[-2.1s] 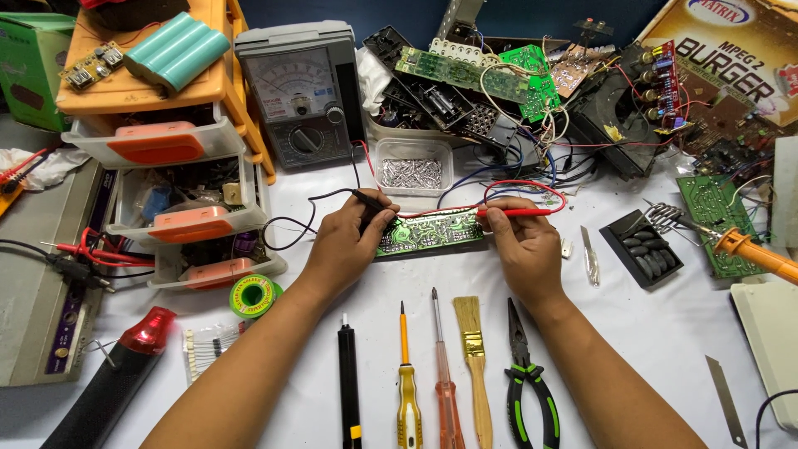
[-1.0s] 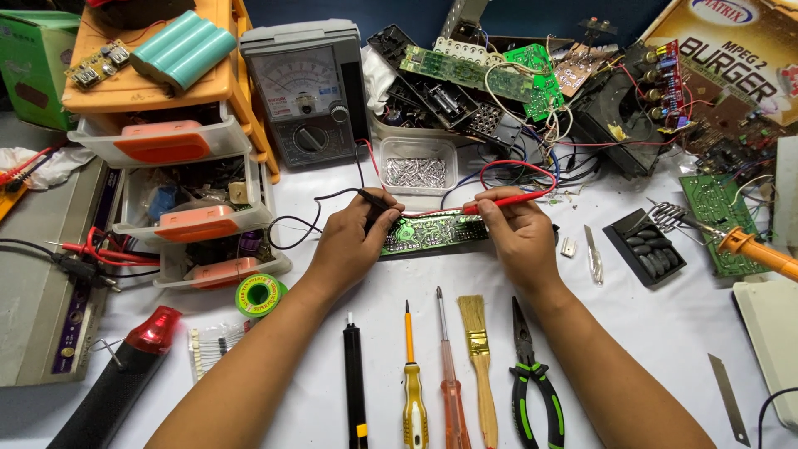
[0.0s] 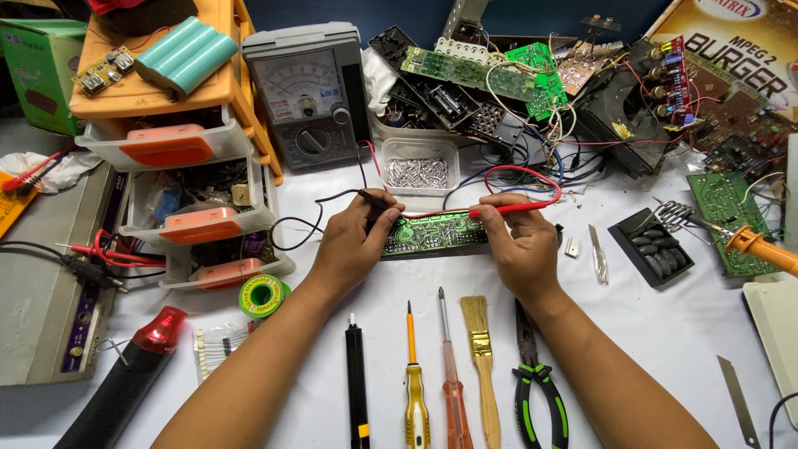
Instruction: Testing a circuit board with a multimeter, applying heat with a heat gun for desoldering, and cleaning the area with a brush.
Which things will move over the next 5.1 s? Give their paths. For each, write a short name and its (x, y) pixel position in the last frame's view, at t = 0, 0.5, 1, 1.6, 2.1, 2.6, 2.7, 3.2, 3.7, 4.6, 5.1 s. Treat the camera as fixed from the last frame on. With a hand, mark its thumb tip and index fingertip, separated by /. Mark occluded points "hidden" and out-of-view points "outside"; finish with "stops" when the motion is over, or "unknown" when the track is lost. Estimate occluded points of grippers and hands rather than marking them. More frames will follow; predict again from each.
red multimeter probe: (509, 208) (511, 206) (505, 209) (493, 211) (490, 212) stops
right hand: (488, 207)/(485, 202) (489, 208)/(483, 206) (483, 212)/(477, 210) (471, 213)/(466, 211) (466, 213)/(462, 212) stops

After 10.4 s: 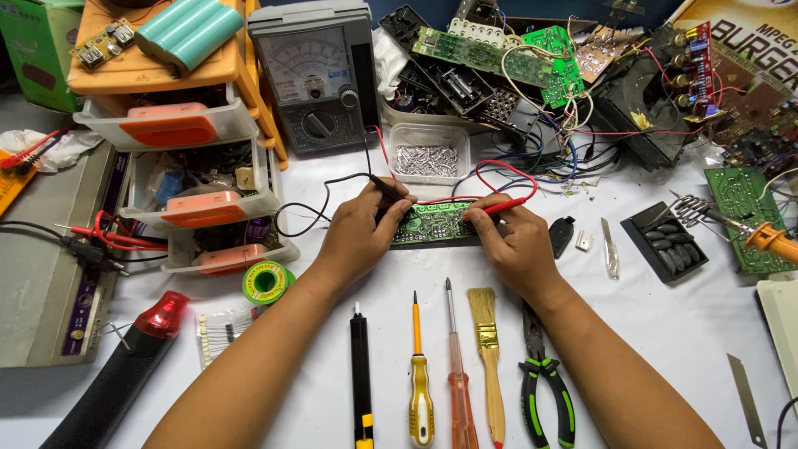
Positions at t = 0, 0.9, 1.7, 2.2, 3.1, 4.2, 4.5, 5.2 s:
red multimeter probe: (499, 207) (500, 207) (495, 208) (500, 206) (494, 210) (486, 216) stops
right hand: (474, 208)/(468, 209) (475, 209)/(467, 210) (470, 212)/(467, 210) (475, 210)/(469, 213) (470, 215)/(466, 212) (459, 219)/(454, 215) stops

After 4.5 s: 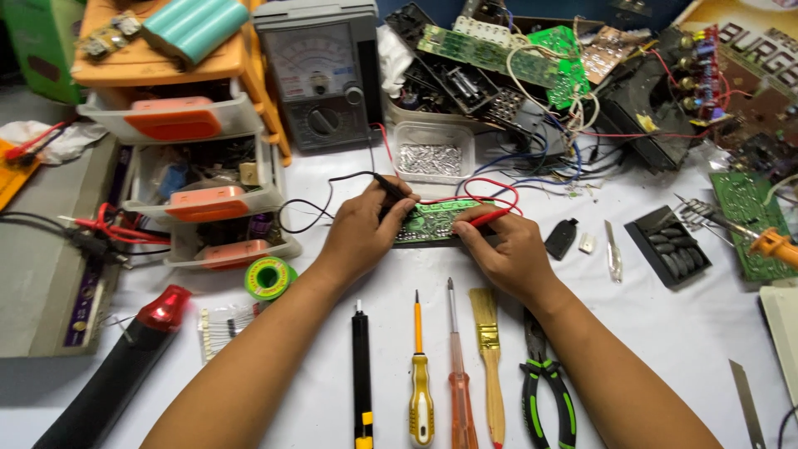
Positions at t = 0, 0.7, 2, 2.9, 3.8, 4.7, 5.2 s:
red multimeter probe: (486, 217) (490, 215) (484, 219) (475, 205) (472, 208) stops

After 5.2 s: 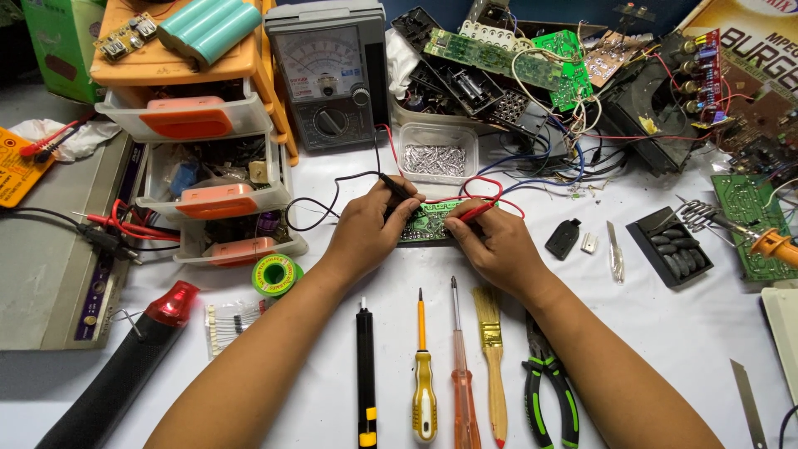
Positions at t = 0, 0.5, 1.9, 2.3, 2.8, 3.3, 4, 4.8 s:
red multimeter probe: (475, 211) (487, 200) (481, 206) stops
right hand: (452, 217)/(448, 215) (462, 203)/(457, 200) (456, 208)/(449, 205) (457, 210)/(453, 209) stops

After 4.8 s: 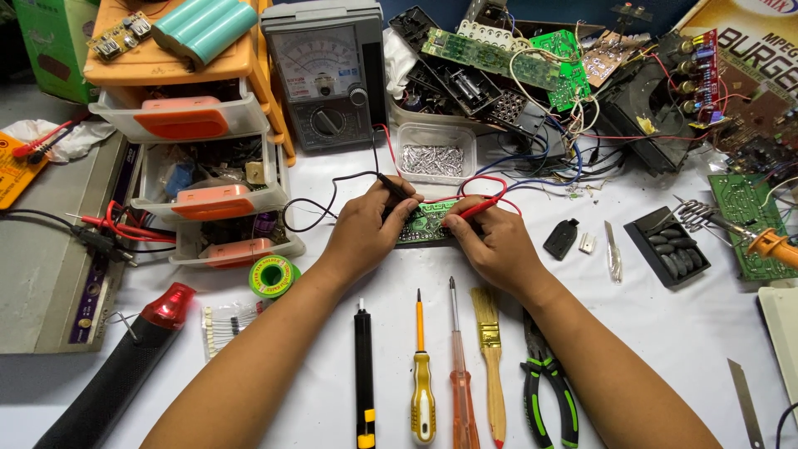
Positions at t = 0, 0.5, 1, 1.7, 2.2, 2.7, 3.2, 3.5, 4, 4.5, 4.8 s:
red multimeter probe: (476, 208) (475, 209) (515, 185) (530, 189) (535, 188) (531, 189) (547, 186) (532, 194) (524, 196) stops
right hand: (451, 213)/(445, 212) (449, 214)/(445, 212) (488, 190)/(480, 196) (505, 191)/(497, 198) (514, 188)/(505, 193) (510, 191)/(502, 195) (527, 182)/(512, 192) (510, 193)/(500, 200) (507, 193)/(495, 203) stops

